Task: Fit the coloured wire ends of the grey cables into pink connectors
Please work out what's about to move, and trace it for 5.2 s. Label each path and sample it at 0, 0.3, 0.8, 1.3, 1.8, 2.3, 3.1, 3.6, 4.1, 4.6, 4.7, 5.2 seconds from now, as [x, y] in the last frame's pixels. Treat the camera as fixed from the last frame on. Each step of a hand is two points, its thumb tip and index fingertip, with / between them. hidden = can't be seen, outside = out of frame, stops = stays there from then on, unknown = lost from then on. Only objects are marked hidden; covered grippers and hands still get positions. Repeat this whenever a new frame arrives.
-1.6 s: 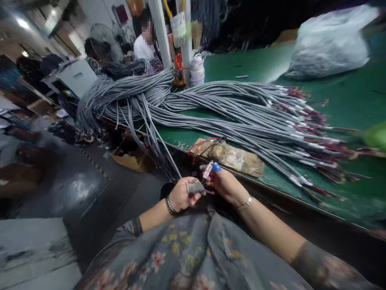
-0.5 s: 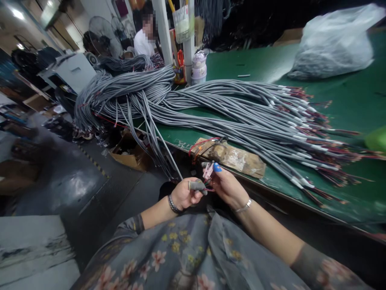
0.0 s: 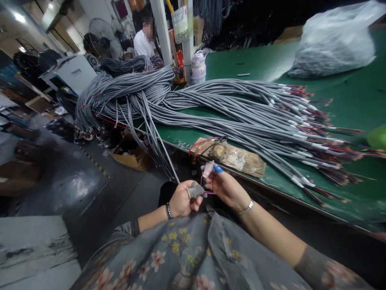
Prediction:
left hand: [204, 188]/[199, 193] [205, 184]/[200, 189] [206, 184]/[201, 190] [204, 187]/[199, 193] [204, 182]/[200, 189] [204, 182]/[199, 188] [202, 181]/[197, 187] [203, 182]/[198, 187] [202, 182]/[197, 188] stops

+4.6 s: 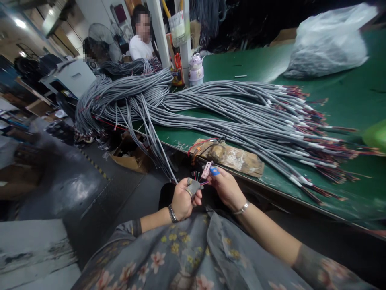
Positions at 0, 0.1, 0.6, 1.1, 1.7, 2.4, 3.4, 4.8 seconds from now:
left hand: [200, 181]/[196, 188] [200, 180]/[196, 188] [200, 180]/[197, 188] [200, 184]/[197, 191] [210, 205]/[205, 206] [210, 194]/[207, 202] [199, 184]/[199, 191] [201, 186]/[199, 192]
right hand: [209, 166]/[207, 173] [212, 166]/[212, 174] [210, 161]/[205, 166] [216, 163]/[207, 172] [200, 200]/[204, 204] [204, 186]/[207, 192] [203, 184]/[207, 190] [211, 162]/[206, 172]

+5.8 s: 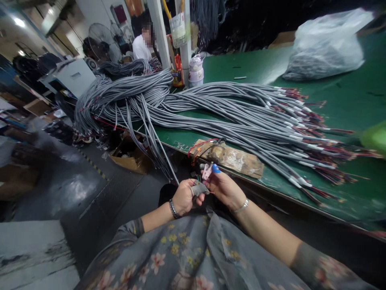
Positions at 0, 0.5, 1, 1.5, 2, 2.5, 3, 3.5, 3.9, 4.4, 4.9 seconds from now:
right hand: [211, 164]/[204, 169] [210, 167]/[205, 171] [212, 164]/[206, 169] [212, 164]/[203, 172] [209, 166]/[206, 172] [211, 162]/[204, 168] [218, 163]/[205, 172] [215, 165]/[205, 174] [215, 163]/[206, 174] [211, 161]/[204, 167] [211, 178]/[203, 184]

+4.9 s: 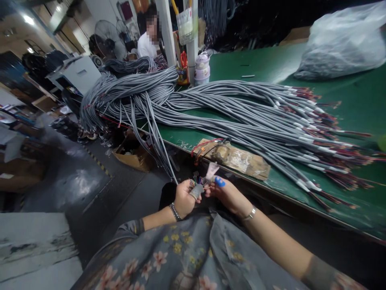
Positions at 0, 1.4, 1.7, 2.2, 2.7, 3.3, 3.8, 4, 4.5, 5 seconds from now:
left hand: [205, 185]/[199, 190] [206, 187]/[205, 195] [207, 189]/[204, 198] [205, 186]/[202, 195] [204, 188]/[201, 194] [204, 186]/[202, 196] [202, 188]/[200, 193] [205, 190]/[201, 196] [202, 185]/[202, 190] [207, 183]/[205, 188]
right hand: [214, 178]/[205, 183] [205, 182]/[203, 188] [201, 185]/[202, 188] [203, 185]/[206, 189] [204, 182]/[205, 187] [202, 185]/[205, 189] [204, 181]/[203, 185] [200, 186]/[204, 190] [214, 174]/[211, 181] [217, 164]/[208, 172]

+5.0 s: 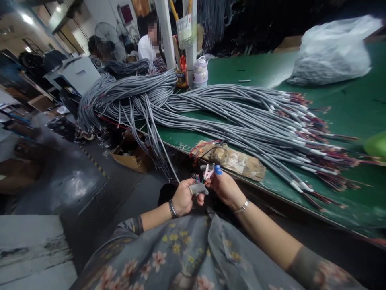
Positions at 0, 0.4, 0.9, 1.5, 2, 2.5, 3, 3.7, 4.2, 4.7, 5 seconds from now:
left hand: [205, 184]/[203, 189] [208, 185]/[206, 189] [206, 189]/[202, 196] [200, 186]/[199, 193] [205, 183]/[204, 190] [202, 184]/[201, 192] [205, 182]/[201, 188] [206, 182]/[203, 189] [205, 184]/[201, 191] [204, 184]/[201, 190] [205, 181]/[201, 188]
right hand: [215, 165]/[206, 174] [212, 163]/[205, 171] [206, 188]/[205, 191] [208, 179]/[208, 186] [214, 166]/[206, 172] [216, 164]/[206, 173] [211, 168]/[206, 175] [215, 163]/[205, 172] [221, 164]/[208, 172] [215, 167]/[206, 175] [213, 165]/[202, 171]

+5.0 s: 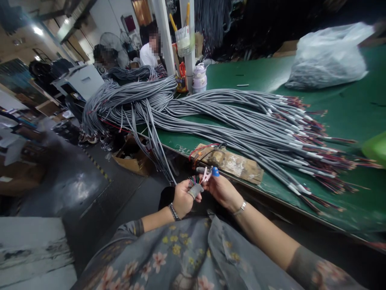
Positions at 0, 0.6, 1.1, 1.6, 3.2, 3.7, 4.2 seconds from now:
bunch of grey cables: hidden hidden hidden [191, 129] [199, 154] [167, 179] [162, 176]
left hand: [203, 184]/[200, 190] [204, 186]/[200, 192] [190, 175]/[189, 172] [189, 135]/[191, 120] [236, 185]/[240, 178] [202, 224]/[198, 217] [194, 204]/[188, 213]
right hand: [211, 168]/[201, 174] [215, 166]/[202, 174] [239, 184]/[238, 190] [252, 172]/[246, 177] [245, 186]/[242, 173] [213, 214]/[208, 207] [190, 192]/[187, 193]

